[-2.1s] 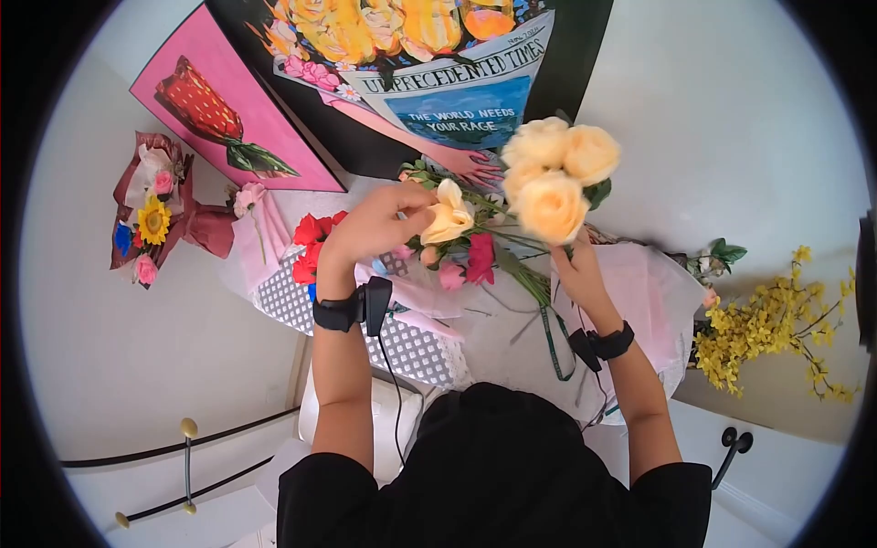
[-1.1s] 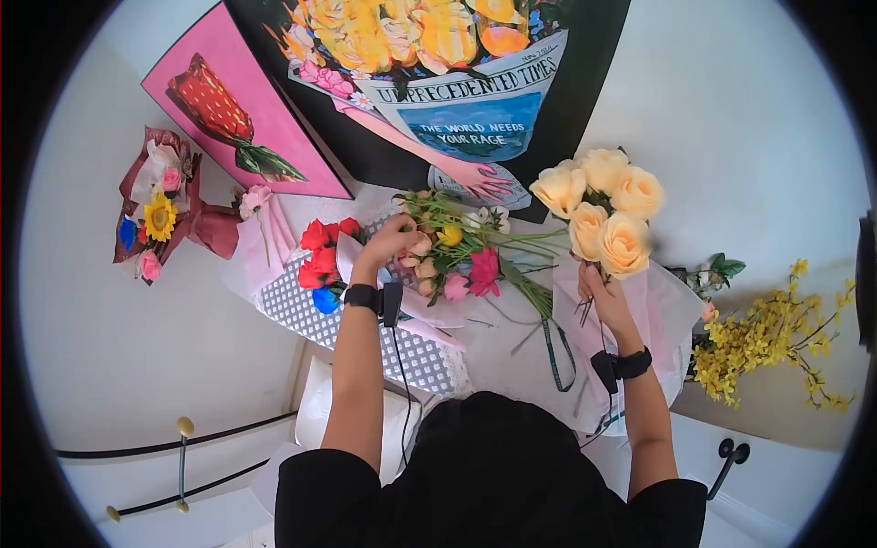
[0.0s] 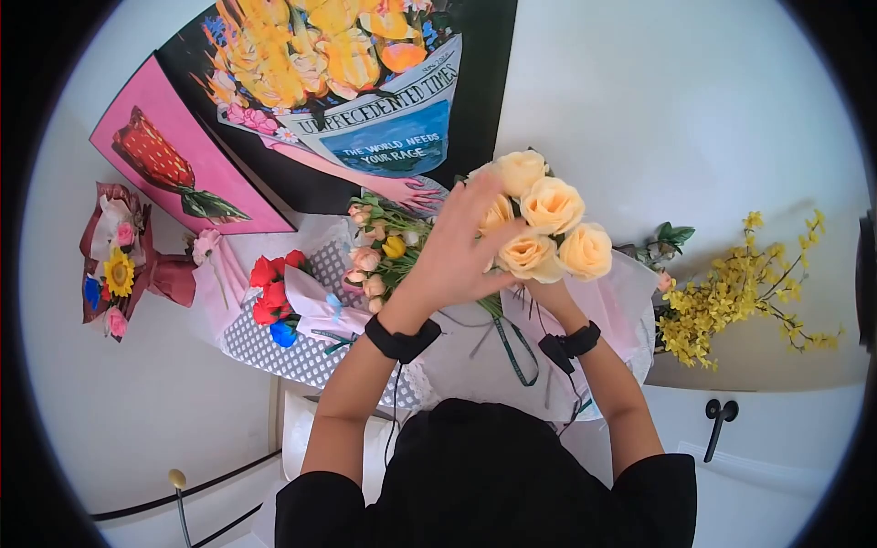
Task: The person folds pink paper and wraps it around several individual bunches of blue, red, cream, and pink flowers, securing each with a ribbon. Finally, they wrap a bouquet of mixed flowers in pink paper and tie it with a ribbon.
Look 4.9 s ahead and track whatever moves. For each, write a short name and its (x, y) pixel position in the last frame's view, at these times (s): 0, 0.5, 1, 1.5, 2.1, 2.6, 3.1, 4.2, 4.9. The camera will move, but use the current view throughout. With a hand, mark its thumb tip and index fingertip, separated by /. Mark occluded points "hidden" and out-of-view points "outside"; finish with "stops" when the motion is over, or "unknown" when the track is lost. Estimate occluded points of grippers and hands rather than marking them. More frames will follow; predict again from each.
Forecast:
bunch of cream roses: (539, 226) (557, 241) (550, 235) (537, 275) (554, 272) (610, 197) (573, 204) (460, 317) (462, 304)
pink wrapping paper sheet: (599, 301) (599, 301) (599, 301) (599, 301) (599, 301) (561, 305) (519, 292) (522, 283) (531, 286)
left hand: (513, 271)/(515, 223) (484, 281)/(481, 281) (489, 262)/(473, 230) (516, 315)/(526, 278) (546, 302)/(542, 263) (505, 311)/(509, 293) (465, 328)/(476, 311) (511, 353)/(520, 337) (513, 300)/(510, 298)
right hand: (508, 274)/(505, 249) (515, 279)/(518, 269) (508, 269)/(509, 251) (500, 296)/(496, 265) (499, 306)/(499, 270) (596, 232)/(596, 231) (571, 240)/(569, 227) (503, 321)/(496, 312) (575, 306)/(573, 292)

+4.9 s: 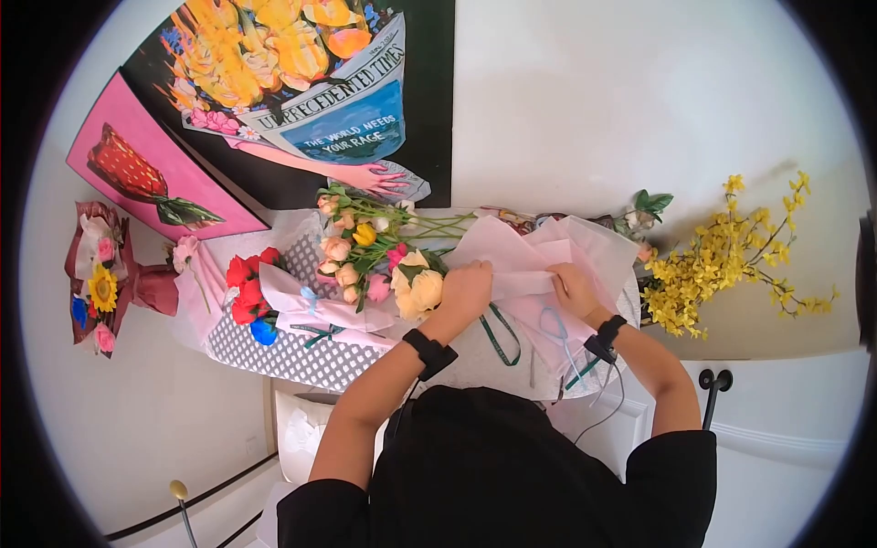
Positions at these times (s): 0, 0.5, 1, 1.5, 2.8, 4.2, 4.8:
bunch of cream roses: (425, 284) (426, 285) (426, 285) (426, 285) (426, 285) (414, 279) (402, 290)
pink wrapping paper sheet: (504, 263) (509, 265) (499, 265) (502, 263) (501, 291) (488, 293) (492, 279)
left hand: (487, 279)/(483, 276) (481, 275)/(474, 271) (487, 298)/(486, 275) (478, 273)/(461, 238) (465, 283)/(483, 267) (469, 321)/(480, 290) (463, 290)/(465, 271)
right hand: (552, 281)/(549, 267) (539, 268)/(542, 264) (535, 257)/(536, 253) (534, 267)/(533, 256) (543, 290)/(543, 284) (500, 309)/(490, 281) (496, 312)/(486, 275)

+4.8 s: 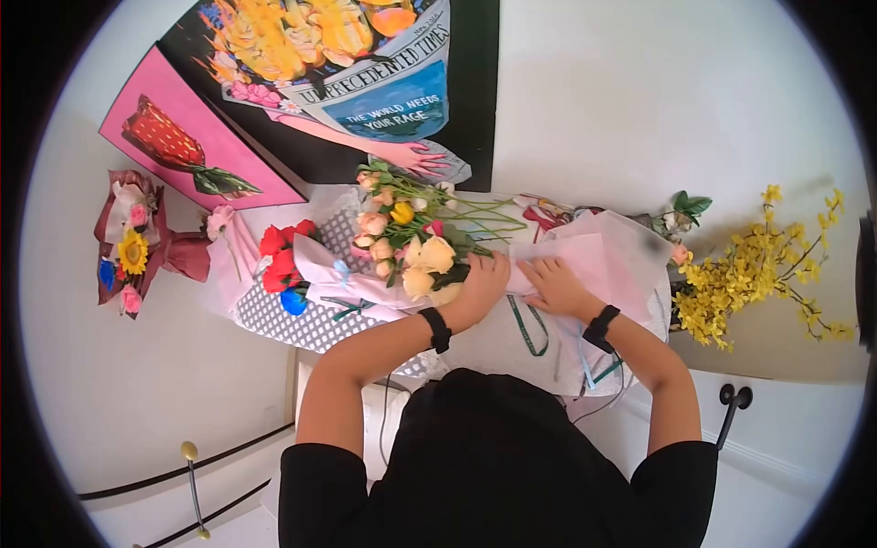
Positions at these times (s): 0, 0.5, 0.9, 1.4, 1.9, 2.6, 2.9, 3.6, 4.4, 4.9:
bunch of cream roses: (436, 269) (422, 197) (448, 171) (410, 188) (421, 167) (403, 180) (399, 166) (395, 193) (338, 167) (321, 167)
pink wrapping paper sheet: (526, 267) (511, 249) (510, 219) (494, 223) (500, 207) (485, 214) (481, 203) (478, 223) (425, 204) (410, 208)
left hand: (496, 275)/(501, 257) (493, 244)/(489, 239) (490, 273)/(493, 264) (448, 197)/(464, 193) (456, 219)/(452, 207) (440, 221)/(444, 219) (431, 213)/(439, 205) (466, 218)/(463, 206) (410, 180)/(397, 170) (395, 185)/(382, 175)
right hand: (527, 300)/(521, 262) (529, 266)/(522, 258) (536, 244)/(534, 250) (523, 223)/(510, 254) (534, 218)/(518, 244) (522, 233)/(522, 277) (517, 222)/(511, 267) (509, 243)/(506, 261) (520, 262)/(526, 273) (506, 320)/(520, 314)

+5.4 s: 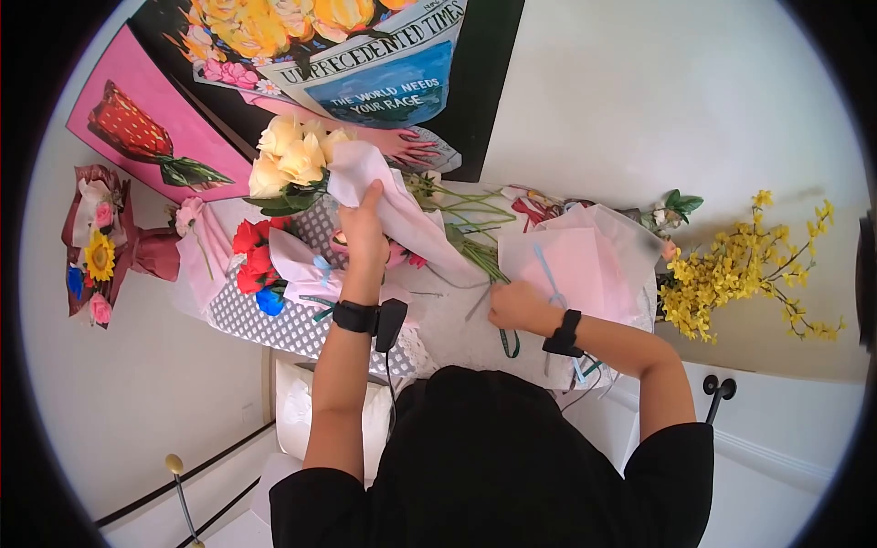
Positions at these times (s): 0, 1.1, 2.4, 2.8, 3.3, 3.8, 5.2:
bunch of cream roses: (297, 164) (304, 175) (437, 130) (344, 109) (258, 109) (397, 124) (464, 202)
pink wrapping paper sheet: (395, 208) (393, 223) (472, 241) (411, 214) (361, 204) (482, 230) (511, 276)
dark green ribbon: (507, 329) (503, 329) (517, 269) (507, 219) (531, 202) hidden (530, 280)
left hand: (378, 182)/(364, 172) (379, 199)/(363, 189) (475, 225)/(478, 196) (411, 195)/(409, 166) (350, 168)/(341, 122) (482, 204)/(481, 179) (496, 272)/(494, 274)
right hand: (496, 309)/(503, 302) (493, 305)/(496, 303) (504, 230)/(494, 234) (517, 233)/(512, 213) (540, 214)/(524, 226) (487, 273)/(467, 256) (527, 286)/(534, 282)

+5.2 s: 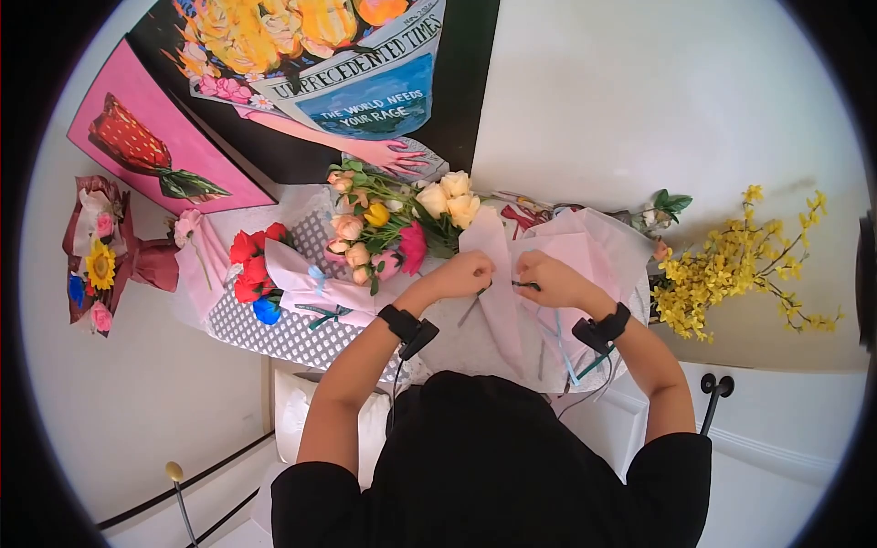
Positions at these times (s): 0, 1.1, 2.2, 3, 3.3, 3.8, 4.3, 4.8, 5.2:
dark green ribbon: (518, 284) (499, 266) (481, 283) (499, 287) (496, 290) (503, 290) (498, 285) (491, 286) (480, 291)
left hand: (486, 277)/(484, 279) (488, 300)/(492, 294) (477, 284)/(487, 275) (476, 304)/(481, 294) (471, 303)/(475, 296) (468, 309)/(472, 299) (480, 313)/(479, 308) (474, 310)/(472, 306) (471, 288)/(479, 292)
right hand: (516, 291)/(524, 286) (496, 266)/(493, 271) (493, 306)/(492, 299) (502, 291)/(508, 289) (500, 286)/(507, 285) (519, 269)/(518, 278) (506, 284)/(508, 285) (492, 284)/(492, 287) (487, 289)/(487, 296)

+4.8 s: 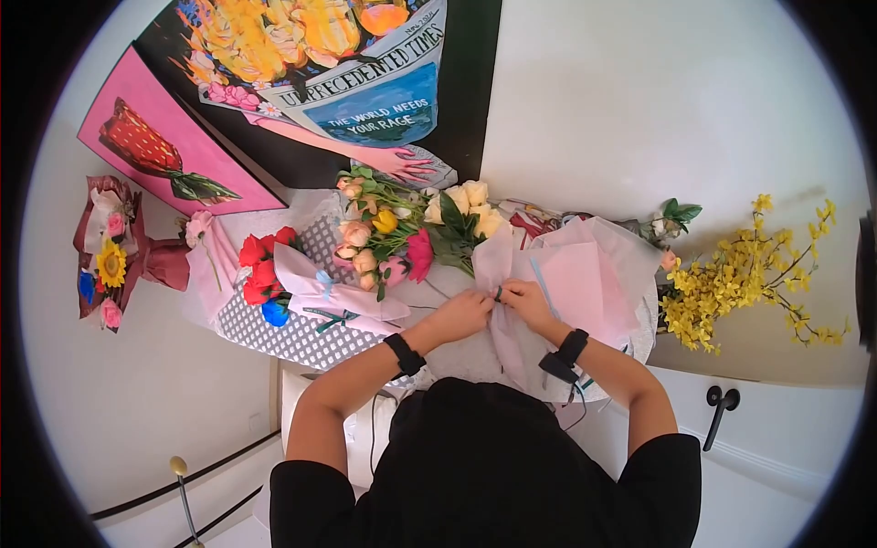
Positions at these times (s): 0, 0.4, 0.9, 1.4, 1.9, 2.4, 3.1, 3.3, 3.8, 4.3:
bunch of cream roses: (462, 218) (462, 218) (462, 218) (462, 218) (462, 218) (462, 218) (429, 165) (422, 173) (382, 197) (400, 225)
pink wrapping paper sheet: (499, 290) (499, 290) (499, 290) (499, 290) (499, 290) (495, 292) (489, 253) (482, 256) (463, 247) (470, 270)
dark green ribbon: (497, 295) (486, 299) (491, 294) (491, 294) (488, 300) (488, 304) (493, 266) (489, 273) (481, 265) (484, 287)
left hand: (480, 318)/(478, 314) (477, 296)/(485, 300) (488, 301)/(491, 287) (487, 294)/(487, 291) (473, 304)/(469, 297) (485, 282)/(479, 276) (450, 208)/(450, 197) (430, 211)/(437, 213) (410, 219)/(422, 224) (410, 253)/(424, 259)
right hand: (498, 292)/(498, 295) (493, 298)/(493, 304) (493, 296)/(493, 301) (495, 300)/(496, 305) (504, 302)/(508, 303) (507, 301)/(511, 289) (497, 282)/(480, 279) (500, 285)/(482, 299) (501, 266)/(494, 284) (493, 290)/(489, 305)

